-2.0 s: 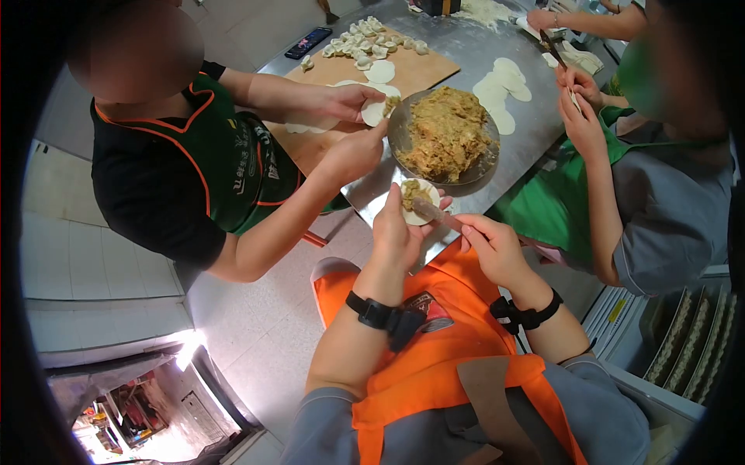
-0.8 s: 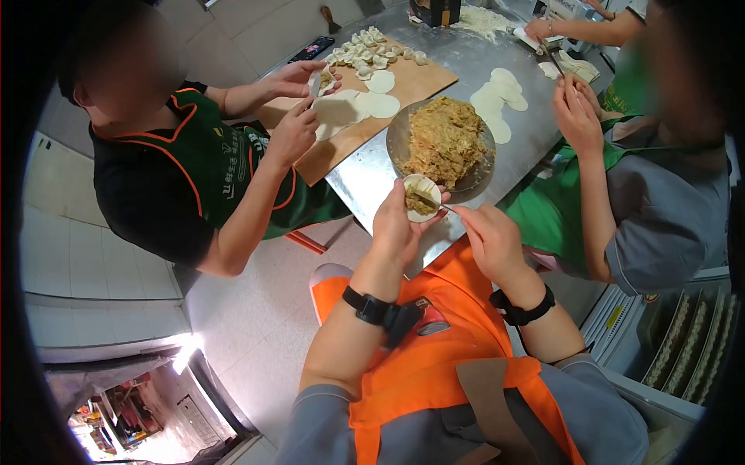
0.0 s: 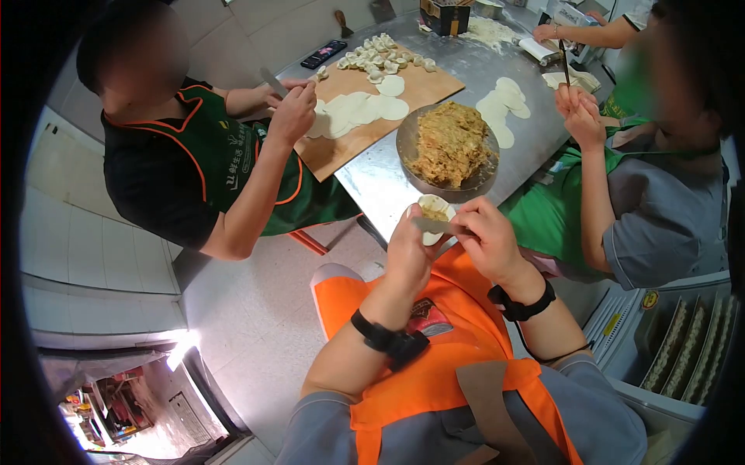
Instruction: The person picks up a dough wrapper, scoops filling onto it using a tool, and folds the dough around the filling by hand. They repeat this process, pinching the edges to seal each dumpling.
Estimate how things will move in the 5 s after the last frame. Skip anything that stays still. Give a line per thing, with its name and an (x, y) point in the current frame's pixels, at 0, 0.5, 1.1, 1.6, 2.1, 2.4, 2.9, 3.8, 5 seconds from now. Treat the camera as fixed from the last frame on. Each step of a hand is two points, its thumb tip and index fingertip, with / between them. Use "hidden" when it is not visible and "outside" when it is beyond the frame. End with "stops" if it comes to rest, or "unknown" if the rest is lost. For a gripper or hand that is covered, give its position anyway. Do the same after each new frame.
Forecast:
flat metal filling spatula: (438, 226) (481, 199) (481, 244) (474, 240) (466, 235) (480, 209) (445, 232) (501, 216) hidden
round dumpling wrapper: (434, 216) (435, 240) (452, 247) (456, 304) (452, 278) (455, 252) (446, 270) hidden hidden
left hand: (410, 204)/(436, 203) (453, 246)/(447, 226) (449, 247)/(464, 236) (461, 286)/(471, 285) (454, 251)/(464, 234) (441, 256)/(435, 252) (451, 271)/(456, 272) (409, 233)/(418, 232) (416, 242)/(425, 243)
right hand: (458, 233)/(458, 224) (461, 228)/(461, 218) (462, 247)/(474, 248) (458, 280)/(457, 272) (462, 254)/(457, 250) (467, 238)/(462, 242) (456, 252)/(452, 259) (499, 232)/(498, 240) (520, 107)/(533, 113)

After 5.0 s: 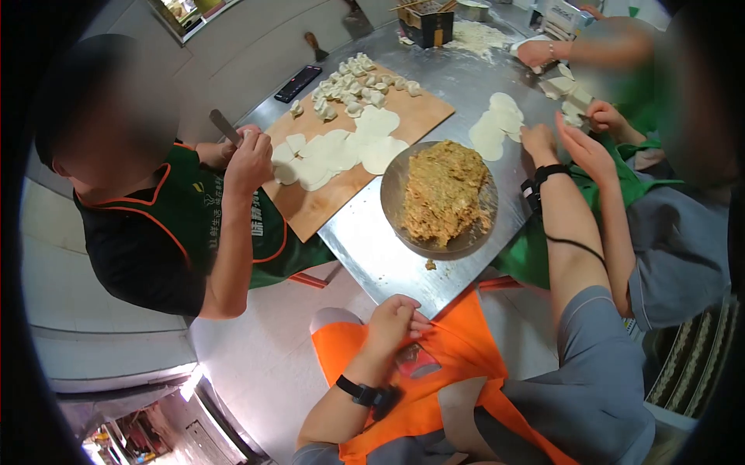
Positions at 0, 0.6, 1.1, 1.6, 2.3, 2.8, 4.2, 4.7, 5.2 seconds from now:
flat metal filling spatula: hidden (520, 94) (472, 182) (418, 283) (459, 283) (446, 283) (453, 263) (445, 246) (439, 283)
stack of round dough wrappers: (488, 137) (489, 136) (439, 282) (399, 321) (382, 317) stops
round dumpling wrapper: hidden hidden hidden hidden hidden hidden (393, 277) (424, 263) (406, 266)
left hand: (408, 307)/(418, 306) (408, 305)/(419, 304) (395, 293)/(416, 297) (394, 307)/(386, 296) (398, 275)/(401, 260) (387, 304)/(385, 300) (376, 268)/(388, 262) (402, 241)/(427, 242) (383, 256)/(409, 248)
right hand: (518, 129)/(533, 134) (505, 108)/(512, 110) (464, 234)/(463, 209) (434, 289)/(434, 282) (474, 300)/(470, 297) (465, 297)/(461, 300) (477, 283)/(470, 270) (468, 253)/(459, 243) (464, 298)/(454, 287)

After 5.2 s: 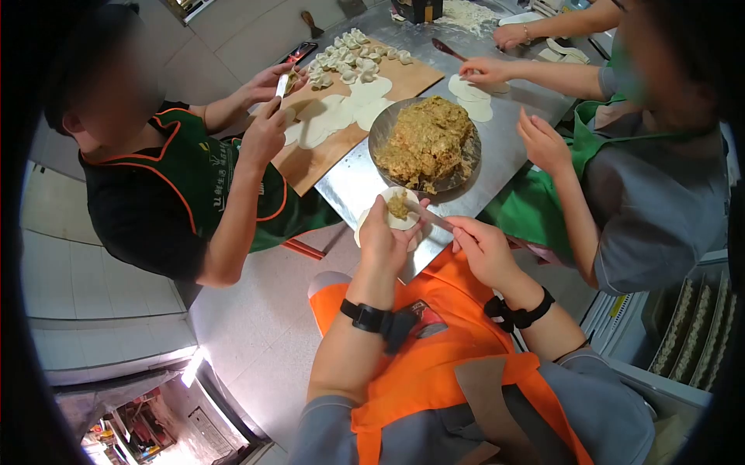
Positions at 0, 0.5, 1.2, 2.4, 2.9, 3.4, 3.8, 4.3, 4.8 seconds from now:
flat metal filling spatula: (431, 217) (415, 220) (436, 226) (428, 296) (433, 274) (433, 255) (460, 100) (439, 181) (438, 186)
round dumpling wrapper: (399, 208) (404, 215) (421, 245) (436, 331) (431, 302) (442, 291) (419, 190) (389, 85) (389, 85)
left hand: (377, 198)/(402, 192) (381, 204)/(403, 196) (409, 242)/(431, 239) (427, 321)/(446, 318) (422, 292)/(435, 256) (428, 292)/(427, 294) (395, 230)/(388, 216) (406, 239)/(403, 228) (396, 192)/(412, 191)
right hand: (456, 232)/(446, 222) (453, 241)/(445, 228) (438, 239)/(439, 232) (433, 317)/(425, 297) (434, 291)/(432, 290) (438, 280)/(442, 283) (469, 138)/(457, 127) (464, 192)/(457, 183) (454, 192)/(446, 186)

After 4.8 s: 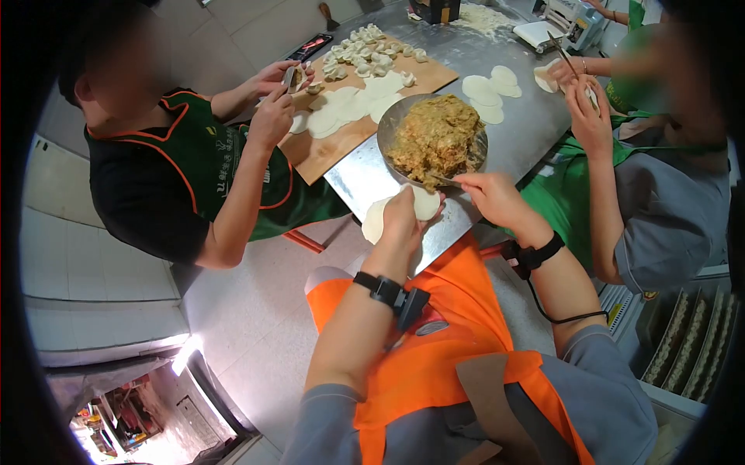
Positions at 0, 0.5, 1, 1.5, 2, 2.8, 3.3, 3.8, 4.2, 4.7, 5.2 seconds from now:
flat metal filling spatula: (449, 181) (441, 190) (442, 202) (466, 183) (440, 199) (451, 211) (430, 234) (461, 215) (494, 219) (483, 235) (468, 255)
round dumpling wrapper: (423, 202) (423, 199) (414, 192) (415, 192) (417, 193) (410, 205) (424, 222) (433, 243) (435, 266) (457, 308) (448, 310)
left hand: (407, 185)/(423, 186) (403, 179)/(423, 181) (393, 180)/(418, 174) (395, 179)/(418, 174) (401, 181)/(423, 172) (392, 192)/(419, 184) (401, 211)/(423, 205) (445, 247)/(448, 232) (452, 268)/(450, 238) (446, 279)/(479, 288) (439, 282)/(474, 278)
right hand: (465, 188)/(457, 183) (472, 204)/(459, 190) (471, 216)/(459, 206) (488, 195)/(481, 192) (470, 221)/(463, 207) (468, 235)/(465, 225) (452, 239)/(451, 230) (455, 234)/(455, 226) (455, 250)/(457, 246) (454, 293)/(462, 269) (465, 283)/(454, 273)

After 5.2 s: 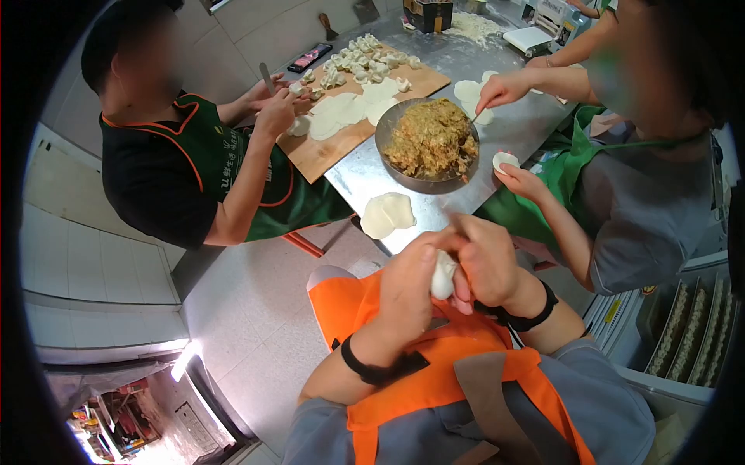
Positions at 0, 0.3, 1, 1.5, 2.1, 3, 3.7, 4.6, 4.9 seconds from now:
flat metal filling spatula: (459, 224) (476, 209) (443, 188) (427, 179) (421, 188) (462, 180) (468, 167) (430, 182) (433, 198)
stack of round dough wrappers: (388, 215) (388, 215) (388, 215) (388, 215) (406, 216) (399, 209) (399, 217) stops
round dumpling wrapper: (442, 276) (445, 250) (432, 262) hidden hidden hidden hidden hidden hidden
round dumpling wrapper: hidden hidden hidden hidden hidden (438, 220) (427, 201) (422, 196) (407, 194)
left hand: (432, 245)/(465, 245) (447, 250)/(445, 225) (415, 251)/(422, 254) (375, 216)/(364, 216) (402, 217)/(401, 215) (418, 216)/(423, 218) (416, 185)/(433, 188) (405, 176)/(425, 183) (387, 183)/(411, 180)
right hand: (457, 249)/(447, 244) (456, 234)/(454, 233) (437, 245)/(439, 247) (426, 193)/(426, 195) (424, 207)/(426, 208) (454, 207)/(451, 209) (482, 171)/(475, 166) (457, 195)/(446, 187) (455, 213)/(445, 203)

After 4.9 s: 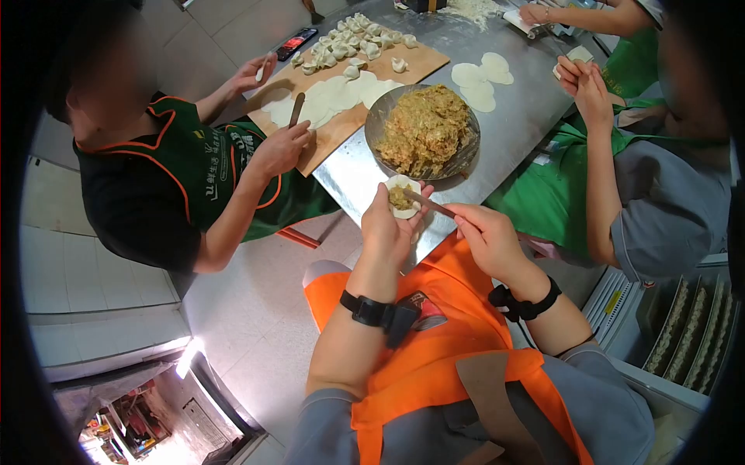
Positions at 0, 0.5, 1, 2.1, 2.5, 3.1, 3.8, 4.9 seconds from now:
flat metal filling spatula: (432, 206) (415, 230) (443, 209) (467, 311) (487, 252) (466, 240) (446, 179) (462, 170)
stack of round dough wrappers: (393, 240) (393, 240) (393, 240) (393, 240) (393, 240) (393, 240) (393, 240) (409, 233)
round dumpling wrapper: (403, 196) (419, 214) (431, 244) (462, 346) (447, 321) (448, 291) hidden hidden
left hand: (380, 185)/(407, 180) (396, 203)/(418, 197) (432, 238)/(444, 233) (454, 326)/(482, 326) (436, 290)/(472, 275) (432, 288)/(428, 284) (393, 226)/(380, 216) (391, 209)/(382, 204)
right hand: (457, 222)/(446, 211) (449, 232)/(442, 223) (451, 229)/(450, 221) (465, 325)/(452, 299) (464, 295)/(455, 291) (455, 278)/(455, 280) (446, 205)/(442, 205) (455, 203)/(457, 202)

